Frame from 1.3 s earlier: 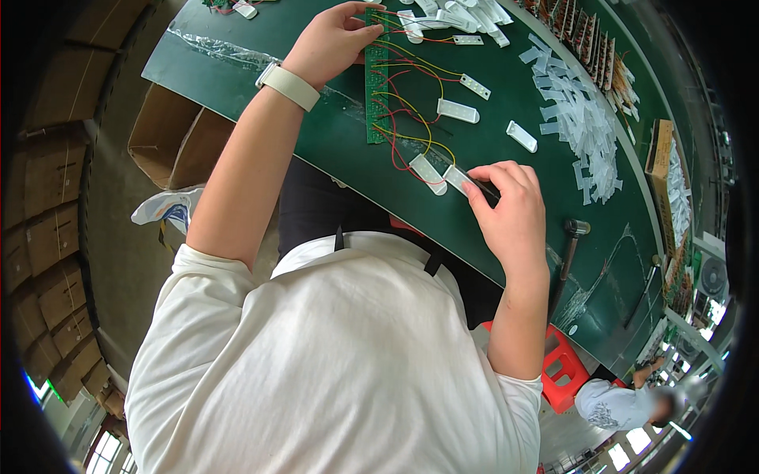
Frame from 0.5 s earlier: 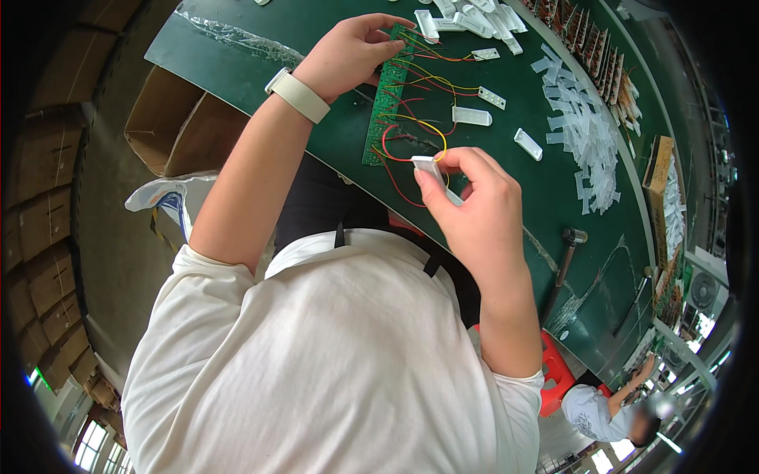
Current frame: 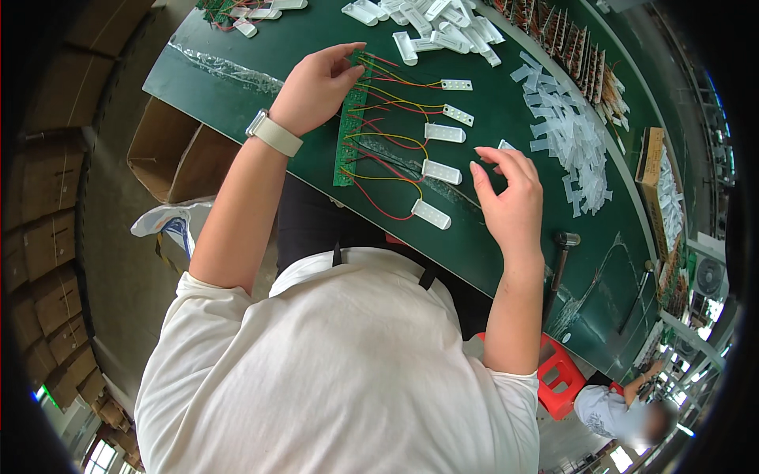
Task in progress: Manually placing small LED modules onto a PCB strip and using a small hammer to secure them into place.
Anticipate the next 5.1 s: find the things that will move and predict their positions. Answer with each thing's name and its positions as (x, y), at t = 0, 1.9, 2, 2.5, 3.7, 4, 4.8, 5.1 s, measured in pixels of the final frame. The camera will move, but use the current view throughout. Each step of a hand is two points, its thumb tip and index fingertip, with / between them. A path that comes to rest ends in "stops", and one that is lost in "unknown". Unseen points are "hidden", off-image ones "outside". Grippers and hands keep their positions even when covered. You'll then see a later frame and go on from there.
green PCB strip with wires: (352, 118) (356, 154) stops
small wired LED board: (457, 84) (499, 62) (497, 66) (516, 100) (514, 128) (519, 131) (523, 134) (527, 140)
white plastic LED housing: (506, 146) (506, 146) (506, 146) (499, 153) (475, 131) (479, 132) (486, 134) (487, 139)
left hand: (362, 70)/(366, 46) (439, 63)/(435, 61) (441, 66)/(436, 64) (455, 90)/(452, 82) (462, 114)/(457, 106) (463, 118)/(455, 110) (467, 127)/(454, 121) (464, 128)/(458, 125)
right hand: (475, 168)/(480, 153) (588, 426)/(607, 468) (586, 410)/(614, 461) (504, 173)/(519, 153) (495, 134)/(487, 117) (501, 135)/(490, 112) (491, 136)/(489, 119) (482, 134)/(478, 123)

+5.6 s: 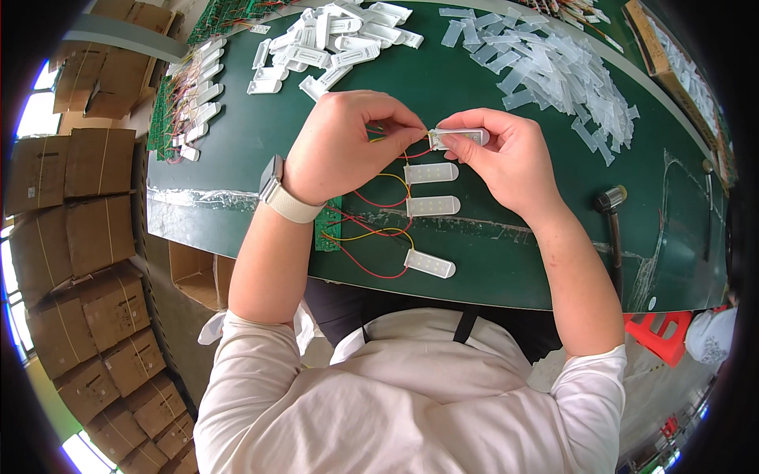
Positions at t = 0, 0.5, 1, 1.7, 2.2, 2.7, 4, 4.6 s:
small wired LED board: (457, 139) (457, 145) (460, 142) (460, 136) (457, 137) (448, 136) (438, 128) (441, 119)
white plastic LED housing: (459, 139) (458, 145) (461, 142) (463, 136) (461, 136) (453, 135) (444, 126) (445, 118)
left hand: (412, 139)/(416, 131) (413, 133)/(419, 125) (406, 129)/(418, 121) (426, 154)/(425, 108) (423, 153)/(432, 116) (424, 155)/(438, 116) (412, 143)/(410, 126) (413, 135)/(411, 120)
right hand: (444, 137)/(437, 128) (441, 146)/(437, 135) (449, 143)/(438, 132) (449, 135)/(438, 127) (449, 133)/(440, 126) (452, 133)/(442, 128) (466, 121)/(463, 106) (545, 90)/(551, 77)

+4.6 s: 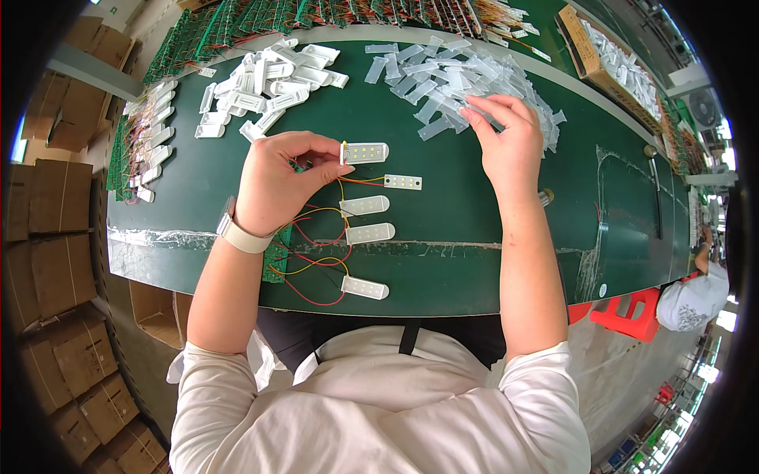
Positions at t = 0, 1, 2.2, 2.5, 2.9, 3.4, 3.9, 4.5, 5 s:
small wired LED board: (364, 153) (366, 148) (368, 155) (372, 160) (371, 162) (376, 163) (373, 167) (376, 166) (380, 170)
white plastic LED housing: (364, 153) (366, 148) (368, 155) (372, 160) (371, 162) (376, 163) (373, 167) (376, 166) (380, 170)
translucent plastic cover: (473, 104) (423, 145) (422, 133) (393, 146) (388, 158) (380, 162) (379, 166) stops
left hand: (339, 170)/(337, 157) (346, 167)/(340, 152) (346, 175)/(342, 160) (349, 178)/(347, 163) (355, 177)/(350, 163) (357, 179)/(352, 166) (355, 177)/(349, 166) (352, 176)/(342, 163) (345, 184)/(342, 169)
right hand: (464, 112)/(471, 98) (405, 156)/(409, 128) (424, 122)/(411, 113) (399, 151)/(394, 140) (382, 164)/(385, 156) (370, 158)/(369, 146) (365, 163)/(361, 166) (365, 162)/(358, 160) (364, 172)/(363, 165)

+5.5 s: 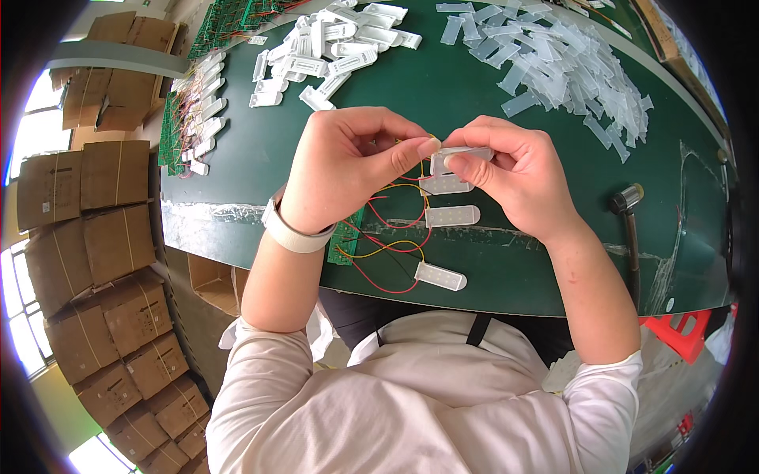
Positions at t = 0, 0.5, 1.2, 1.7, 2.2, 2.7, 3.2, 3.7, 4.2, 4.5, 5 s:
small wired LED board: (459, 159) (462, 146) (442, 140) (449, 148) (453, 156) (450, 174) (443, 181) (437, 182) (433, 177) (433, 177) (445, 158)
white plastic LED housing: (459, 159) (462, 146) (442, 140) (449, 148) (453, 156) (450, 174) (443, 181) (437, 182) (433, 177) (433, 177) (445, 158)
translucent plastic cover: (463, 158) (465, 146) (446, 140) (452, 149) (458, 156) (453, 175) (445, 181) (439, 182) (435, 178) (435, 177) (447, 158)
left hand: (426, 146)/(422, 143) (428, 138)/(426, 146) (416, 156)/(417, 143) (432, 165)/(430, 153) (432, 168)/(439, 157) (430, 169)/(433, 161) (422, 165)/(424, 142) (423, 170)/(423, 154) (425, 152)/(426, 138) (422, 151)/(439, 136) (397, 136)/(389, 119)
right hand: (448, 162)/(442, 149) (454, 147)/(442, 136) (452, 142)/(431, 130) (453, 151)/(441, 139) (454, 162)/(451, 147) (454, 178)/(454, 158) (452, 188)/(451, 165) (449, 185)/(446, 165) (441, 182)/(444, 162) (442, 181)/(442, 161) (453, 167)/(451, 148)

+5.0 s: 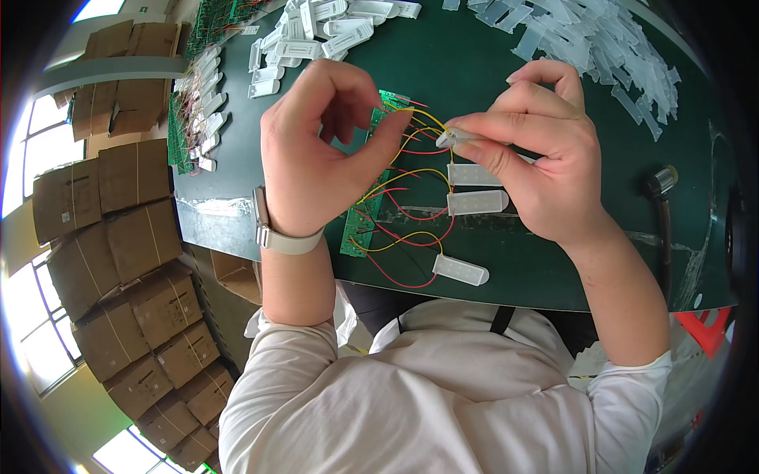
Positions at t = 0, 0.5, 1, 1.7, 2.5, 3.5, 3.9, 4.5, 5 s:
small wired LED board: (457, 137) (471, 130) (458, 117) (461, 107) (468, 121) (482, 132) (471, 152) (484, 124) (488, 129)
white plastic LED housing: (457, 137) (471, 130) (458, 117) (461, 107) (468, 121) (482, 132) (471, 152) (484, 124) (488, 129)
translucent plastic cover: (459, 137) (472, 130) (458, 117) (461, 107) (468, 121) (483, 132) (472, 152) (485, 124) (491, 133)
left hand: (401, 116)/(387, 98) (439, 143)/(440, 109) (414, 106)/(419, 98) (413, 101)/(415, 90) (427, 116)/(427, 107) (431, 137)/(444, 116) (441, 133)/(443, 112) (410, 110)/(414, 68) (463, 160)/(457, 142)
right hand: (466, 147)/(462, 126) (454, 136)/(458, 116) (465, 145)/(466, 89) (464, 132)/(468, 83) (479, 118)/(467, 112) (468, 133)/(475, 118) (467, 150)/(469, 141) (485, 110)/(462, 124) (489, 96)/(473, 131)

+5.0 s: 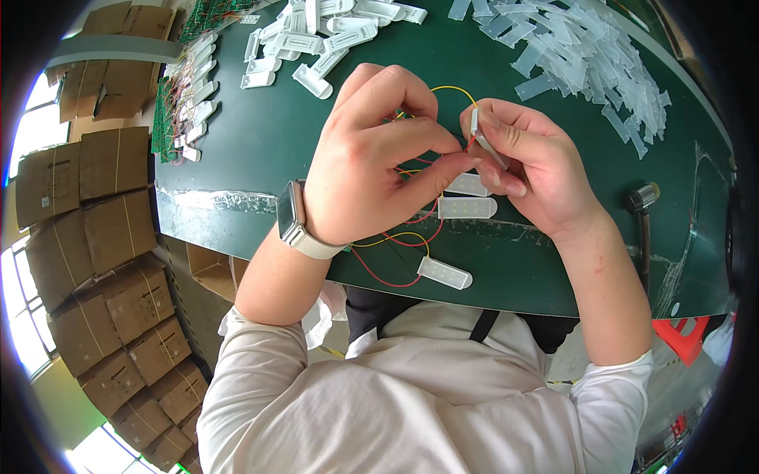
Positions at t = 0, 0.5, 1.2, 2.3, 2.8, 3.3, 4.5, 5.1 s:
green PCB strip with wires: (363, 196) (363, 196) (363, 196) (363, 196) (363, 196) (358, 173) (347, 298) (347, 298)
small wired LED board: (484, 137) (487, 132) (466, 128) (462, 119) (467, 108) (477, 102) (466, 178) (466, 178)
white plastic LED housing: (484, 137) (487, 132) (466, 128) (462, 119) (467, 108) (477, 102) (466, 178) (466, 178)
translucent plastic cover: (486, 141) (489, 135) (466, 128) (462, 119) (467, 108) (477, 102) (466, 178) (466, 178)
white plastic LED housing: hidden hidden (327, 61) (327, 61) (327, 61) (327, 61) (321, 62) (538, 61)
left hand: (455, 166)/(452, 147) (456, 174)/(449, 156) (438, 135)/(432, 108) (434, 124)/(428, 100) (344, 117)/(338, 102) (343, 176)/(334, 186) (323, 81)/(304, 72) (437, 111)/(429, 86)
right hand: (488, 105)/(468, 138) (485, 106)/(469, 132) (468, 139)/(474, 120) (469, 134)/(471, 111) (469, 124)/(474, 108) (477, 111)/(486, 132) (461, 126)/(460, 100) (533, 44)/(521, 47)

